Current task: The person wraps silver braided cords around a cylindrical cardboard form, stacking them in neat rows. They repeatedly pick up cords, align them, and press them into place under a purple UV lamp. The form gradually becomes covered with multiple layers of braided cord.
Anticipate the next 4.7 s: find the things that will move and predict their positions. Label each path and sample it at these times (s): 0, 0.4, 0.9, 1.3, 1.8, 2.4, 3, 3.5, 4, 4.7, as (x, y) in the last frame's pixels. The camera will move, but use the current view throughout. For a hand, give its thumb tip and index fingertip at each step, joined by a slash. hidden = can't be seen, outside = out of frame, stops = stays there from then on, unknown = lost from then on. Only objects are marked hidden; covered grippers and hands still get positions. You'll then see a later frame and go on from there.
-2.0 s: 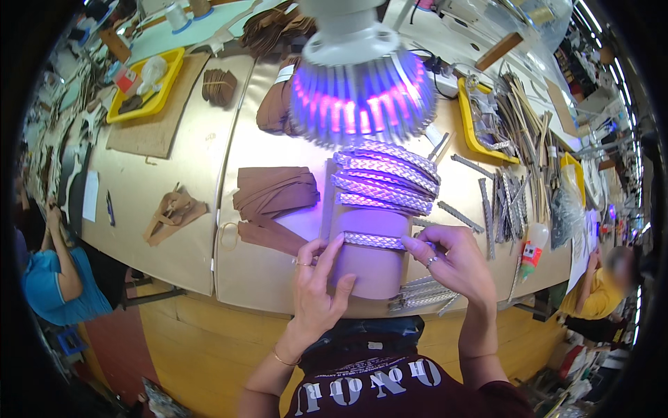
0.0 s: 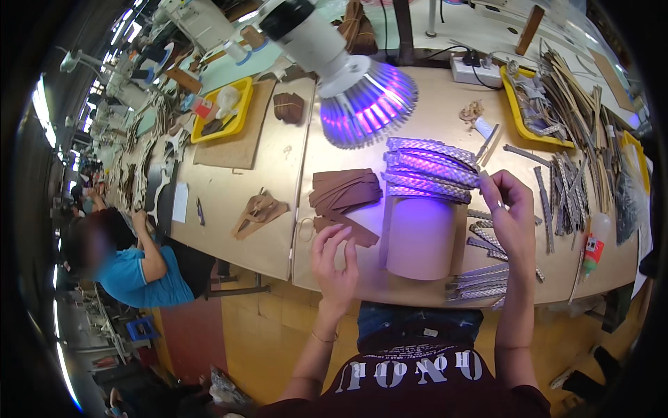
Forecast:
silver braided cord: hidden (527, 257) (527, 257) (527, 257) (527, 257) (527, 257) (524, 254) (530, 244) (555, 249) (442, 182)
flat brown strip: (353, 226) (353, 226) (354, 222) (313, 246) (415, 262) (419, 231) stops
left hand: (349, 241)/(347, 229) (365, 244)/(366, 235) (343, 232)/(344, 229) (307, 273)/(310, 271) (400, 250)/(408, 218) (378, 223)/(369, 209) (342, 256)/(341, 246) (468, 287)/(480, 264) (504, 278)/(510, 242) (362, 211)/(376, 196)
right hand: (479, 181)/(481, 197) (390, 281)/(406, 276) (364, 273)/(371, 257) (342, 300)/(348, 259) (430, 269)/(431, 274) (451, 238)/(456, 229) (523, 260)/(529, 253) (530, 250)/(535, 246) (553, 246)/(536, 248) (449, 161)/(420, 171)

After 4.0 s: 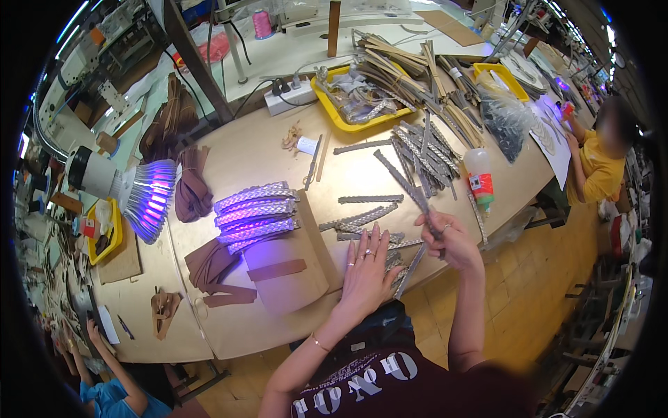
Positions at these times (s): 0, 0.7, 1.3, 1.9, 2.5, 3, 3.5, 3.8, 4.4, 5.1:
silver braided cord: (427, 216) (252, 231) (242, 267) (245, 278) stops
left hand: (398, 266)/(384, 233) (216, 282)/(222, 264) (244, 268)/(246, 254) (293, 295)/(272, 278) (297, 295)/(274, 279) (295, 296)/(269, 278) (273, 290)/(267, 272) (265, 288)/(267, 274) stops
right hand: (429, 212)/(413, 224) (259, 207)/(245, 226) (268, 268)/(255, 248) (275, 266)/(269, 249) (275, 267)/(274, 249) (278, 267)/(278, 248) (278, 269)/(276, 246) (283, 274)/(284, 252) (269, 265)/(277, 244) (274, 271)/(280, 251)

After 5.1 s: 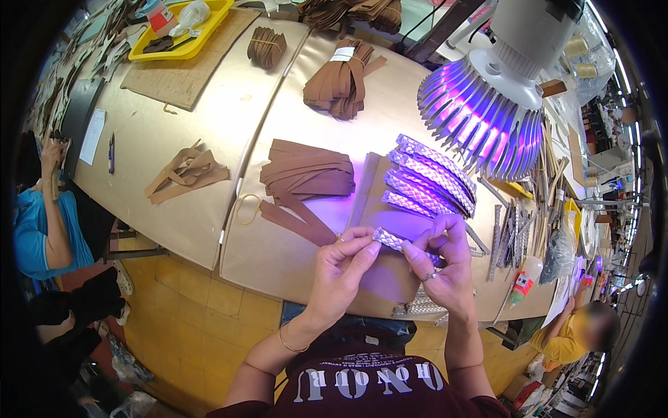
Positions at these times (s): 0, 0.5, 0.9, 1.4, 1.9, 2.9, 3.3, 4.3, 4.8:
silver braided cord: (403, 246) (406, 241) (403, 243) (413, 250) (404, 246) (396, 254) (391, 252) (380, 248) (404, 210)
flat brown strip: hidden hidden hidden hidden (405, 243) (396, 250) (391, 247) (383, 243) hidden
left hand: (373, 249)/(385, 238) (363, 234)/(369, 223) (373, 251)/(380, 234) (367, 254)/(386, 232) (364, 259)/(388, 242) (353, 274)/(390, 259) (349, 267)/(380, 255) (345, 264)/(378, 251) (315, 228)/(321, 211)
right hand: (405, 247)/(429, 236) (405, 236)/(423, 227) (402, 236)/(420, 237) (412, 251)/(429, 240) (431, 263)/(432, 272) (424, 274)/(425, 284) (421, 273)/(415, 282) (406, 269)/(403, 276) (442, 229)/(435, 249)

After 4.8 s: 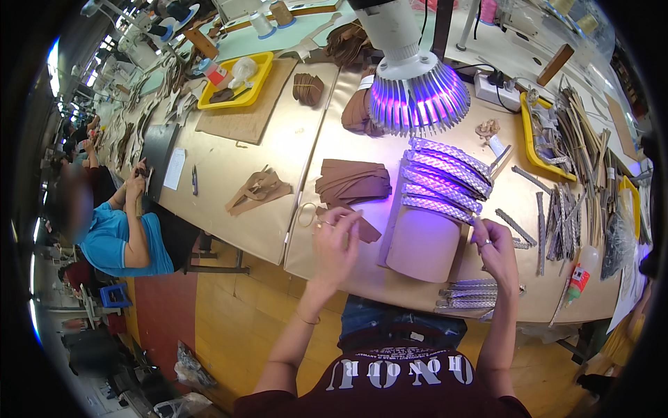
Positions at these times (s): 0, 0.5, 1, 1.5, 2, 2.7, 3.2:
flat brown strip: (359, 222) (359, 222) (359, 222) (383, 244) (421, 277) (430, 235) (430, 235)
left hand: (360, 227)/(364, 212) (366, 245)/(364, 235) (357, 240)/(356, 235) (324, 294)/(322, 294) (394, 268)/(398, 248) (388, 229)/(382, 222) (372, 245)/(371, 237)
right hand: (475, 220)/(474, 242) (443, 272)/(453, 277) (365, 279)/(378, 260) (348, 306)/(346, 273) (420, 295)/(415, 302) (465, 244)/(474, 251) (398, 300)/(408, 297)

